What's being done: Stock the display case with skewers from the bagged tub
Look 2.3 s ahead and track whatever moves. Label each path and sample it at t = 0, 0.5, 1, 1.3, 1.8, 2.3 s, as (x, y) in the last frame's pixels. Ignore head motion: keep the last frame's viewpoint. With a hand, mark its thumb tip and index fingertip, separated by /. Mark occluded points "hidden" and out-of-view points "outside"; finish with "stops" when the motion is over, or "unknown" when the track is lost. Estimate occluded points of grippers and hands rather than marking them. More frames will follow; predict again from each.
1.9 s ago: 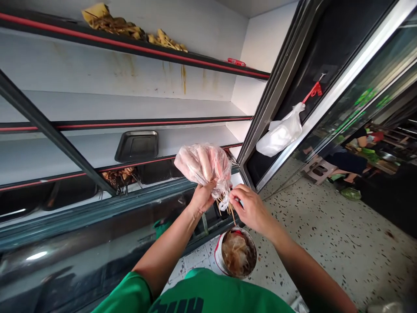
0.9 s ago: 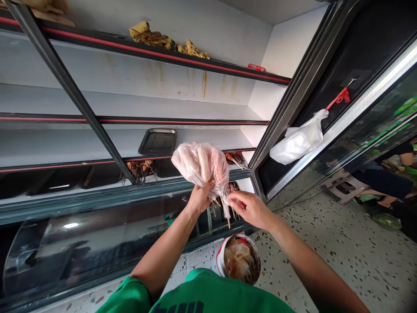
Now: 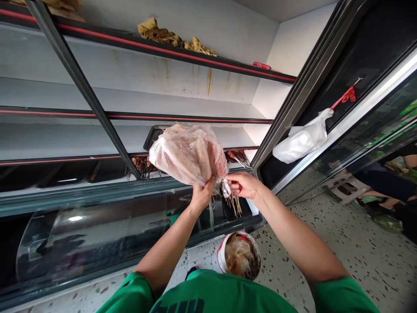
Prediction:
clear plastic bag of sausage skewers: (190, 156) (192, 159) (193, 162) (191, 162) (187, 164) (188, 164)
left hand: (215, 176)/(210, 167) (216, 178)/(214, 173) (215, 179)/(210, 171) (214, 181)/(208, 172) (209, 179)/(207, 175) (209, 178)/(205, 171)
right hand: (225, 179)/(232, 181) (228, 183)/(227, 185) (229, 183)/(229, 185) (223, 183)/(225, 183) (228, 183)/(226, 184) (228, 178)/(227, 170)

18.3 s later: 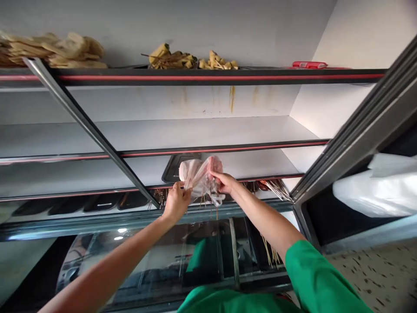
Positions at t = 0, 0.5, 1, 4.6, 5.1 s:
clear plastic bag of sausage skewers: (201, 177) (186, 170) (186, 168) (184, 168) (183, 168)
left hand: (191, 189)/(187, 184) (177, 174)/(178, 174) (187, 173)/(191, 174) (187, 183)/(188, 181) (187, 170)/(190, 170)
right hand: (208, 172)/(212, 177) (190, 161)/(193, 163) (200, 182)/(200, 181) (197, 177)/(200, 182) (195, 171)/(196, 176)

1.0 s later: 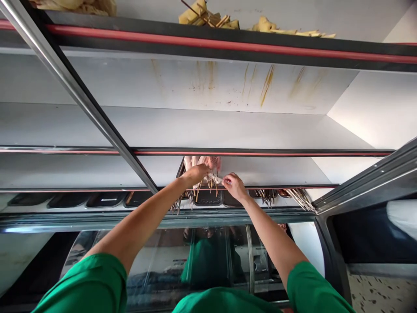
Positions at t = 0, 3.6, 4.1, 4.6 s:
left hand: (206, 173)/(210, 175) (207, 186)/(207, 183) (211, 173)/(214, 172) (217, 170)/(224, 169)
right hand: (221, 185)/(220, 184) (218, 179)/(221, 185) (216, 172)/(216, 178) (227, 168)/(220, 173)

